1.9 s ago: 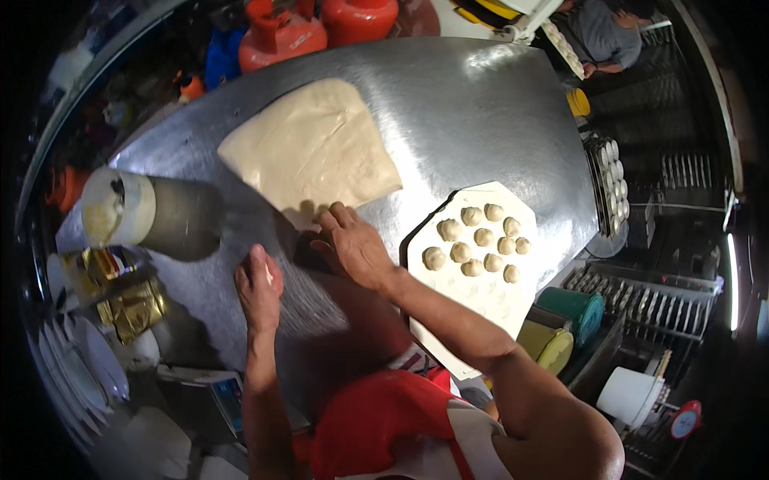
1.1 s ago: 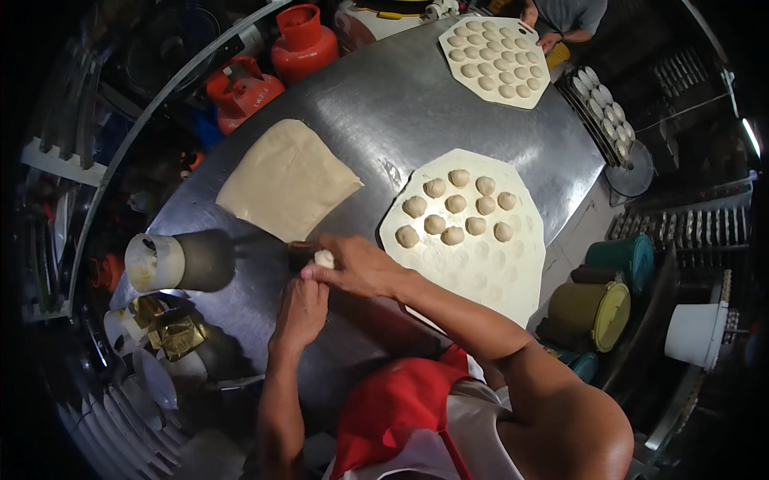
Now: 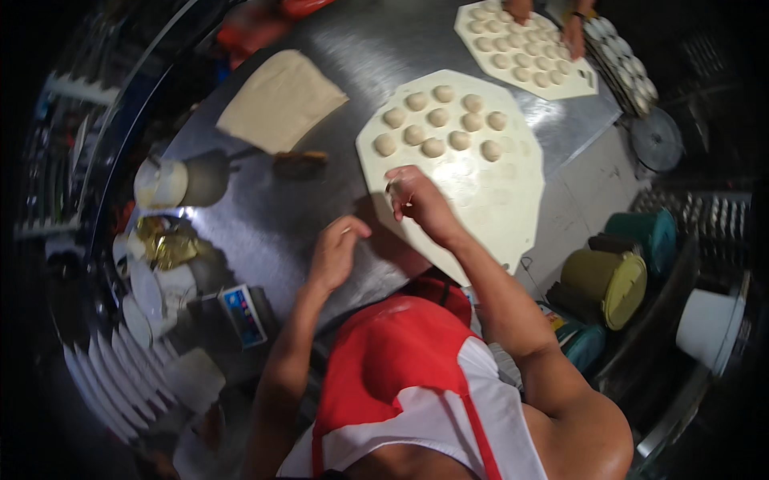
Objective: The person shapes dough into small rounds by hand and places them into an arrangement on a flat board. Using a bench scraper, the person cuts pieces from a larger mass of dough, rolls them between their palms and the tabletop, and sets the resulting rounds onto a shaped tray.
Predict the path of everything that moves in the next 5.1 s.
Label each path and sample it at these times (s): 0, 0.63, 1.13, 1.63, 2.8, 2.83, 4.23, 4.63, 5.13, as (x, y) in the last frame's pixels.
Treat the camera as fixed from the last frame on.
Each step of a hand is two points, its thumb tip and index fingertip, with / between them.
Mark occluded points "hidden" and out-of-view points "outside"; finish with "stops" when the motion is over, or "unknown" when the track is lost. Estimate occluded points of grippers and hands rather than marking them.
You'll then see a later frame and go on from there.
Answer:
small dough round: (394, 188) (395, 204) (389, 203) (360, 213) (382, 216) (387, 208) (505, 148) hidden hidden
left hand: (353, 229)/(363, 231) (390, 217)/(384, 198) (377, 203)/(379, 206) (351, 215)/(355, 209) (379, 237)/(372, 231) (380, 234)/(372, 230) (353, 301)/(351, 294) (331, 282)/(330, 277) (325, 278)/(323, 275)
right hand: (401, 180)/(387, 182) (394, 203)/(395, 184) (384, 208)/(381, 193) (366, 209)/(355, 193) (357, 211)/(374, 214) (359, 209)/(376, 211) (507, 158)/(507, 141) (495, 150)/(497, 147) (488, 147)/(497, 146)

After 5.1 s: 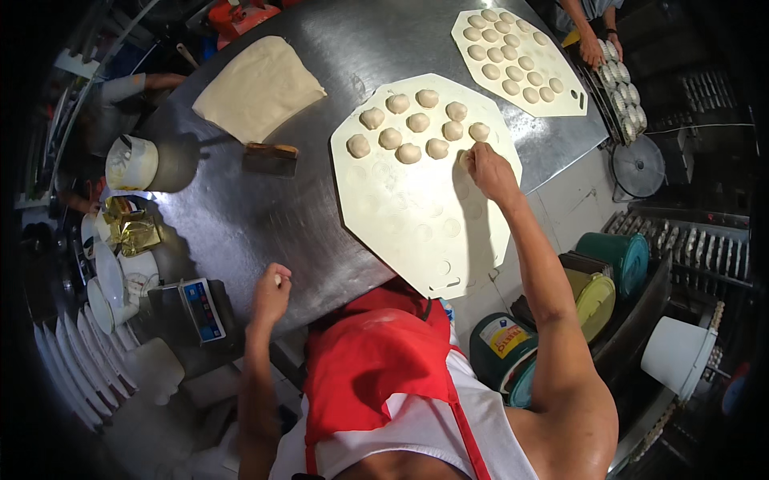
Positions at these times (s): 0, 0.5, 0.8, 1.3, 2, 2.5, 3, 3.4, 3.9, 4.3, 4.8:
bench scraper with wooden handle: (270, 158) (270, 158) (270, 158) (270, 158) (271, 158) (274, 157) (273, 164) (238, 106) (282, 129) (320, 149) (271, 67)
left hand: (287, 277)/(285, 273) (463, 175)/(458, 156) (463, 166)/(459, 156) (332, 201)/(330, 192) (255, 244)/(251, 238) (244, 252)/(240, 252) (168, 251)/(163, 250) (213, 113)/(209, 109) (223, 108)/(216, 108) (208, 185)/(189, 175) (228, 155)/(222, 144)
right hand: (468, 157)/(478, 157) (466, 158)/(469, 154) (489, 159)/(489, 164) (383, 280)/(392, 281) (294, 170)/(293, 143) (293, 174)/(283, 140) (276, 169)/(282, 154) (243, 110)/(225, 83) (210, 95)/(190, 86) (327, 150)/(301, 129) (251, 146)/(232, 122)

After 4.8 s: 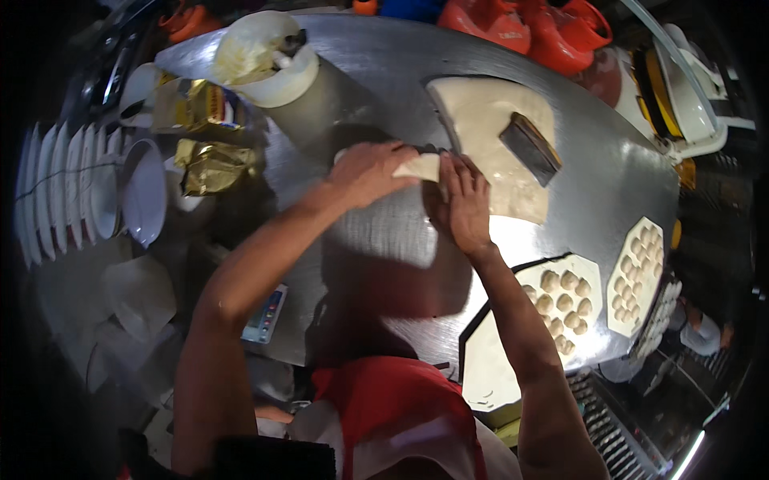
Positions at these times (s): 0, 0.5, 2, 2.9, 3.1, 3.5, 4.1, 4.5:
long strip of dough: (402, 166) (369, 293) (376, 295) (365, 275) (376, 300) (385, 264) (384, 272) (381, 296)
left hand: (414, 184)/(412, 158) (367, 308)/(359, 288) (378, 310)/(376, 291) (377, 291)/(377, 265) (390, 319)/(385, 293) (397, 253)/(390, 222) (420, 262)/(406, 230) (423, 305)/(425, 279)
right hand: (440, 193)/(447, 153) (267, 117)/(260, 91) (393, 191)/(418, 151) (403, 288)/(401, 270) (409, 319)/(409, 291) (406, 253)/(416, 224) (438, 252)/(453, 225) (400, 302)/(411, 269)

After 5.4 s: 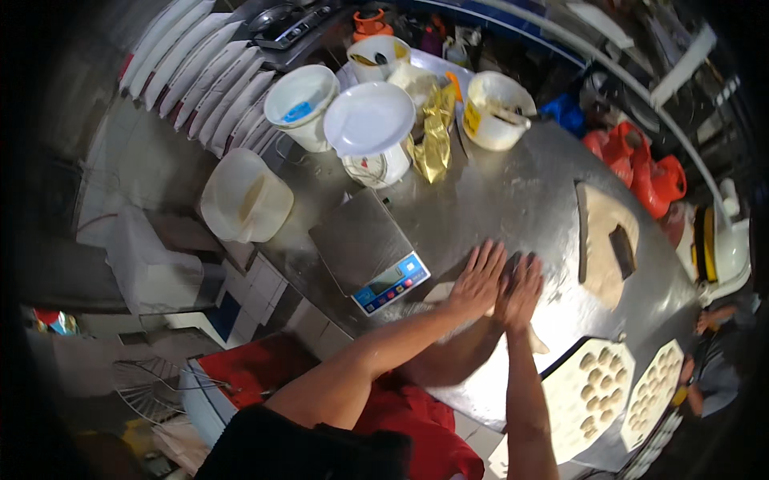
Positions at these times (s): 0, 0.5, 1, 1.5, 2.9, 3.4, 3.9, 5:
long strip of dough: (487, 307) (474, 339) (476, 350) (478, 362) (447, 324) (446, 336) (474, 348) (477, 349)
small dough round: hidden hidden hidden (551, 396) (522, 378) (576, 374) stops
left hand: (500, 288)/(501, 260) (474, 354)/(482, 328) (514, 371)/(513, 370) (517, 397)/(509, 384) (512, 359)/(509, 353) (481, 345)/(471, 341) (508, 354)/(508, 350) (500, 365)/(505, 355)
right hand: (504, 284)/(521, 264) (530, 363)/(537, 345) (534, 365)/(538, 355) (547, 383)/(542, 388) (503, 377)/(521, 366) (562, 370)/(574, 360) (579, 413)/(589, 409) (600, 425)/(591, 425)

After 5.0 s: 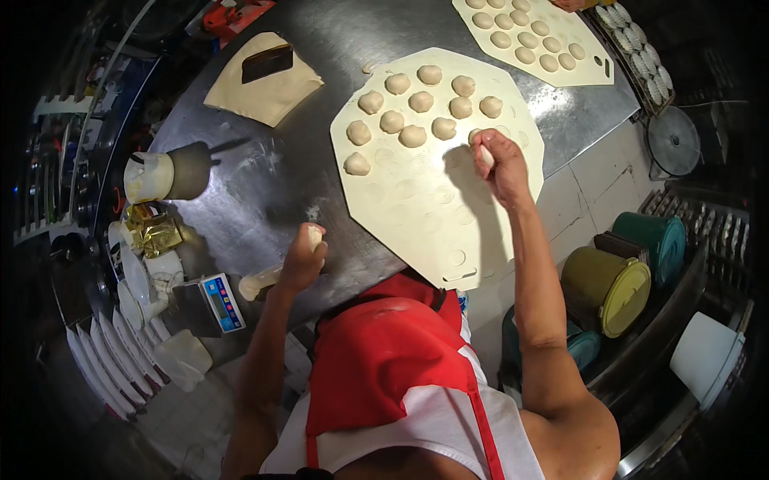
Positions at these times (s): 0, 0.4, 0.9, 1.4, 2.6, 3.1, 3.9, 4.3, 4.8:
long strip of dough: (282, 270) (277, 277) (277, 273) (284, 270) (274, 275) (261, 288) (338, 241) (354, 236) (317, 266)
small dough round: (484, 154) (406, 223) (483, 170) (498, 134) stops
small dough round: hidden hidden hidden hidden (347, 214) (385, 160) stops
small dough round: hidden hidden hidden hidden hidden hidden (405, 204) (420, 168) (422, 168)
left hand: (321, 245)/(320, 234) (317, 262)/(319, 249) (313, 251)/(316, 237) (322, 243)/(314, 219) (335, 222)/(331, 213) (317, 242)/(313, 217) (377, 215)/(369, 202) (366, 225)/(365, 191) (387, 243)/(381, 236)
right hand: (487, 132)/(478, 146) (423, 203)/(401, 203) (483, 171)/(482, 156) (502, 139)/(505, 130) (336, 225)/(342, 209) (319, 232)/(325, 219) (385, 214)/(397, 198) (388, 200)/(406, 175) (373, 221)/(396, 222)

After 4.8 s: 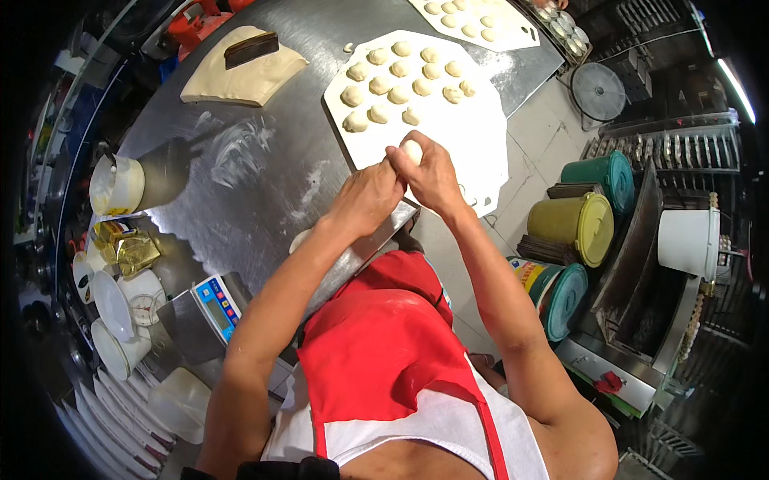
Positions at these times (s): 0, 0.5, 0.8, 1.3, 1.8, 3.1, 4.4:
long strip of dough: (330, 222) (341, 196) (341, 198) (347, 216) (381, 171) (393, 167) (360, 188)
small dough round: (411, 151) (432, 116) (428, 110) (435, 107) stops
small dough round: hidden hidden hidden (395, 177) (455, 134) (455, 118) (455, 118)
small dough round: hidden hidden hidden hidden hidden (476, 129) (461, 111)
left hand: (398, 180)/(388, 180) (360, 179)/(354, 164) (356, 192)/(346, 164) (381, 195)/(375, 194) (387, 173)/(380, 165) (394, 173)/(387, 165) (375, 193)/(366, 188)
right hand: (388, 154)/(403, 158) (428, 121)/(435, 112) (407, 131)/(418, 123) (371, 176)/(390, 177) (450, 144)/(456, 126) (451, 142)/(455, 130) (366, 186)/(379, 184)

